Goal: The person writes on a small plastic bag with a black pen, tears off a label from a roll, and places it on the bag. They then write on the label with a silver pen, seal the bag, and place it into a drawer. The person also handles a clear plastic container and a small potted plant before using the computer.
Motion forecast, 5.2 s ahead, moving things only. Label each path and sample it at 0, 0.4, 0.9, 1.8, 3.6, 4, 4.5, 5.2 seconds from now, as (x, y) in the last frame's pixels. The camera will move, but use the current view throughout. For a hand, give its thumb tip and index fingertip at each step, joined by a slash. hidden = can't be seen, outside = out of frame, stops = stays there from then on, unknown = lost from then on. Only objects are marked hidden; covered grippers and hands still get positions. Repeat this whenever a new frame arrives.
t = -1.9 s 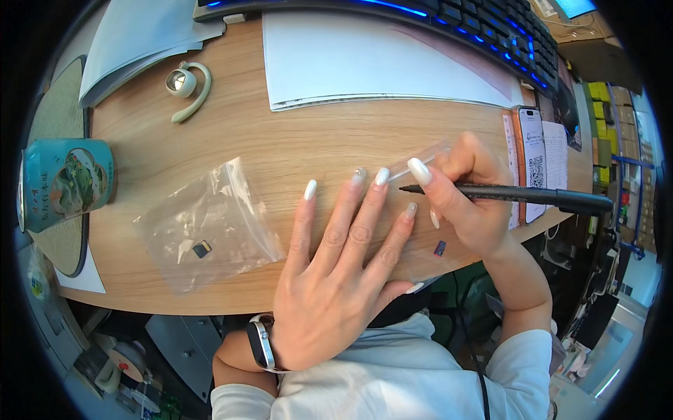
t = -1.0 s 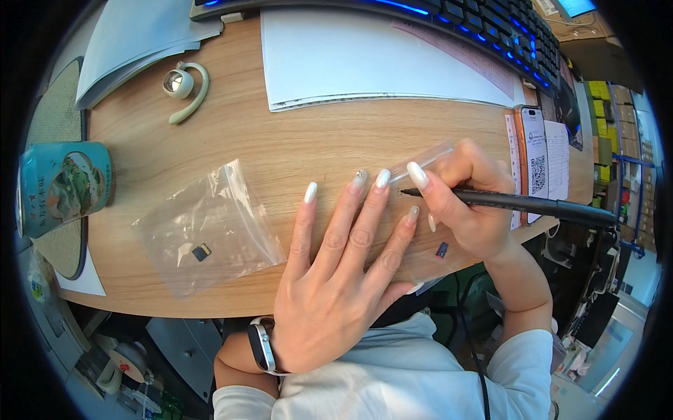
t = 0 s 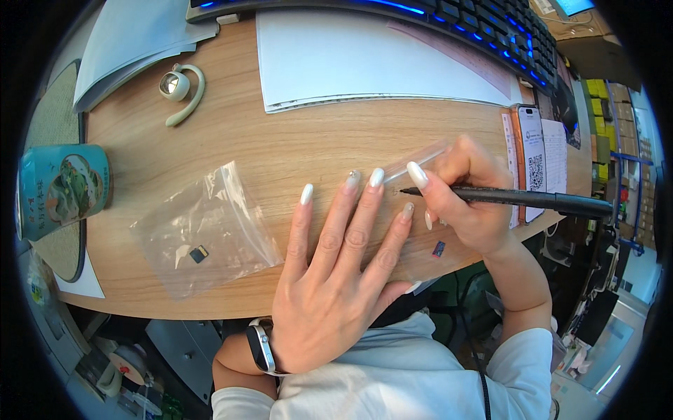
black pen: (507, 196) (507, 193) (510, 194) (511, 196) (503, 234) stops
right hand: (420, 178)/(440, 188) (424, 170)/(443, 183) (424, 169)/(447, 185) (426, 169)/(450, 188) (459, 217)/(468, 205) stops

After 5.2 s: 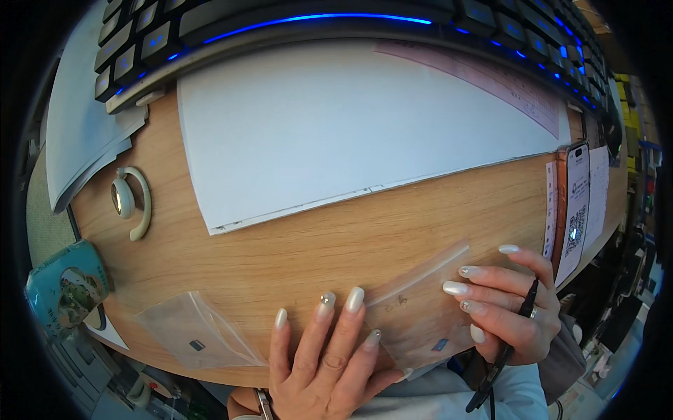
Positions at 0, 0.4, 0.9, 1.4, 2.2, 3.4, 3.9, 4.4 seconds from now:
black pen: (509, 344) (512, 349) (503, 341) (506, 345) (506, 345) (515, 337) (494, 360) (433, 374)
clear zip bag with blue memory card: (424, 309) (420, 317) (427, 323) (425, 309) (420, 305) (427, 331) (416, 303) (425, 316)
left hand: (404, 368)/(400, 320) (392, 356)/(357, 318) (397, 352)/(371, 310) (408, 365)/(398, 311) (403, 369)/(392, 322) (385, 374)/(405, 345) (396, 361)/(403, 316) (392, 349)/(408, 311)
right hand: (465, 314)/(477, 307) (475, 304)/(486, 300) (478, 286)/(492, 286) (471, 297)/(484, 295) (460, 304)/(477, 303) (464, 353)/(469, 332) (437, 358)/(457, 325) (388, 382)/(407, 313)

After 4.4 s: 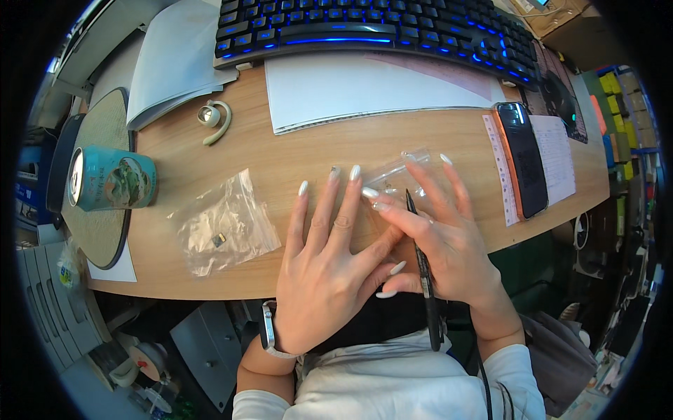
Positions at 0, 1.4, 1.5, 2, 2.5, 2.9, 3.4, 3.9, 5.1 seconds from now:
black pen: (424, 271) (455, 255) (455, 256) (457, 257) (472, 255) (483, 224) (469, 247) (462, 258) (421, 127)
white label roll: hidden hidden hidden hidden hidden (35, 257) hidden hidden (295, 166)
clear zip bag with blue memory card: (405, 205) (411, 208) (410, 208) (410, 207) (410, 222) stops
left hand: (386, 265)/(396, 222) (382, 274)/(355, 202) (373, 290)/(333, 224) (399, 269)/(362, 192) (227, 292)/(219, 280) (78, 264)/(67, 257) (40, 228)/(39, 229) unknown
right hand: (384, 287)/(392, 205) (430, 223)/(437, 193) (430, 224)/(437, 194) (434, 223)/(439, 193) (456, 205)/(451, 175) (468, 196)/(461, 177) (469, 196)/(466, 185) (471, 215)/(487, 213) (450, 134)/(460, 116)

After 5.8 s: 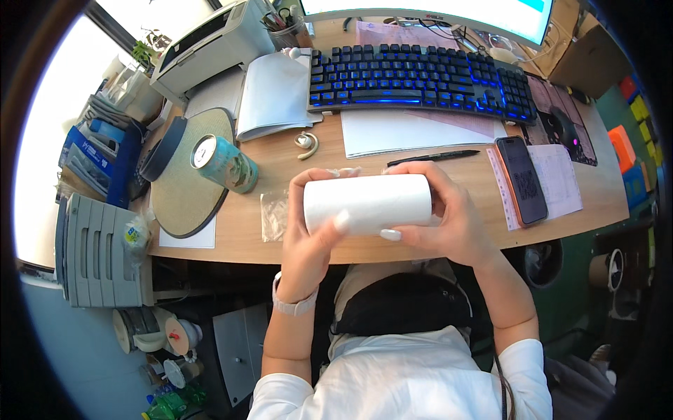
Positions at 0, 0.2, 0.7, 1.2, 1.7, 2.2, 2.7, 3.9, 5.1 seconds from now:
white label roll: (367, 204) (367, 219) (369, 249) (371, 259) (374, 273) (373, 293) (369, 326) stops
left hand: (352, 221)/(325, 168) (361, 246)/(331, 181) (374, 273)/(339, 214) (376, 278)/(348, 227) (374, 287)/(335, 226) (382, 299)/(361, 288) (379, 325)/(364, 312) (372, 358)/(368, 339) (375, 354)/(374, 335)
right hand: (391, 239)/(394, 172) (396, 252)/(400, 185) (428, 254)/(415, 227) (429, 264)/(419, 241) (420, 281)/(415, 266) (421, 308)/(409, 288) (404, 343)/(398, 324) (391, 353)/(381, 305) (399, 339)/(399, 316)

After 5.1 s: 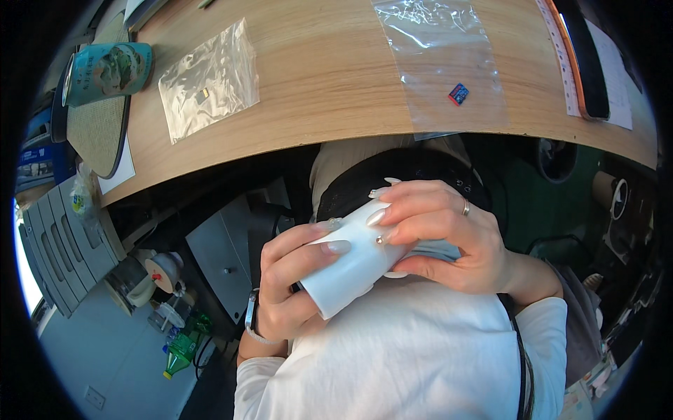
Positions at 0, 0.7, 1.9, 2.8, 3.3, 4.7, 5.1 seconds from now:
white label roll: (352, 258) (351, 235) (366, 257) (371, 257) (357, 257) (351, 243) (348, 241)
left hand: (362, 282)/(355, 269) (367, 277)/(351, 245) (365, 279)/(346, 278) (352, 298)/(339, 269) (356, 322)/(349, 265) (360, 276)/(348, 263) (365, 273)/(353, 258)
right hand: (396, 270)/(395, 242) (413, 243)/(423, 232) (381, 287)/(370, 208) (381, 273)/(364, 210) (375, 284)/(352, 208) (364, 269)/(350, 220) (372, 263)/(361, 211)

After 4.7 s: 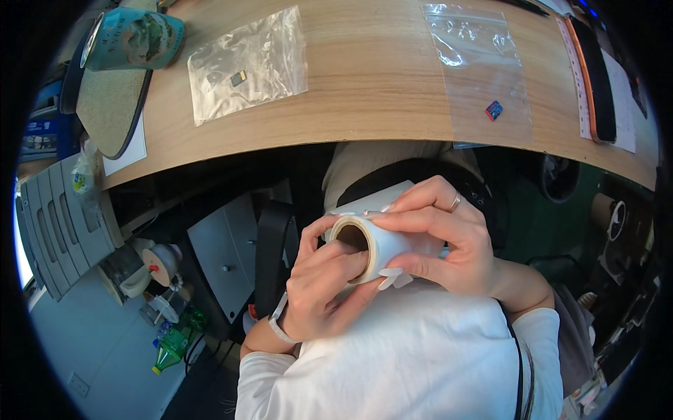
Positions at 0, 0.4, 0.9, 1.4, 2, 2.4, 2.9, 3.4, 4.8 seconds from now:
white label roll: (379, 245) (375, 242) (368, 235) (372, 221) (371, 232) (379, 239) (382, 232) (383, 230) (381, 243)
small white label: hidden hidden hidden (411, 266) (563, 79) (520, 33) (482, 28) (457, 22) (469, 10)
left hand: (383, 278)/(374, 264) (386, 276)/(379, 260) (382, 268)/(376, 250) (372, 258)/(361, 239) (323, 271)/(323, 249) (341, 282)/(338, 259) (354, 275)/(351, 254) (356, 272)/(353, 254) (335, 281)/(334, 255)
right hand: (391, 270)/(384, 220) (399, 265)/(391, 212) (399, 260)/(398, 216) (422, 266)/(425, 263) (546, 99)/(544, 65) (503, 40)/(487, 22) (472, 26)/(456, 4) (454, 35)/(447, 9) (471, 217)/(438, 131)

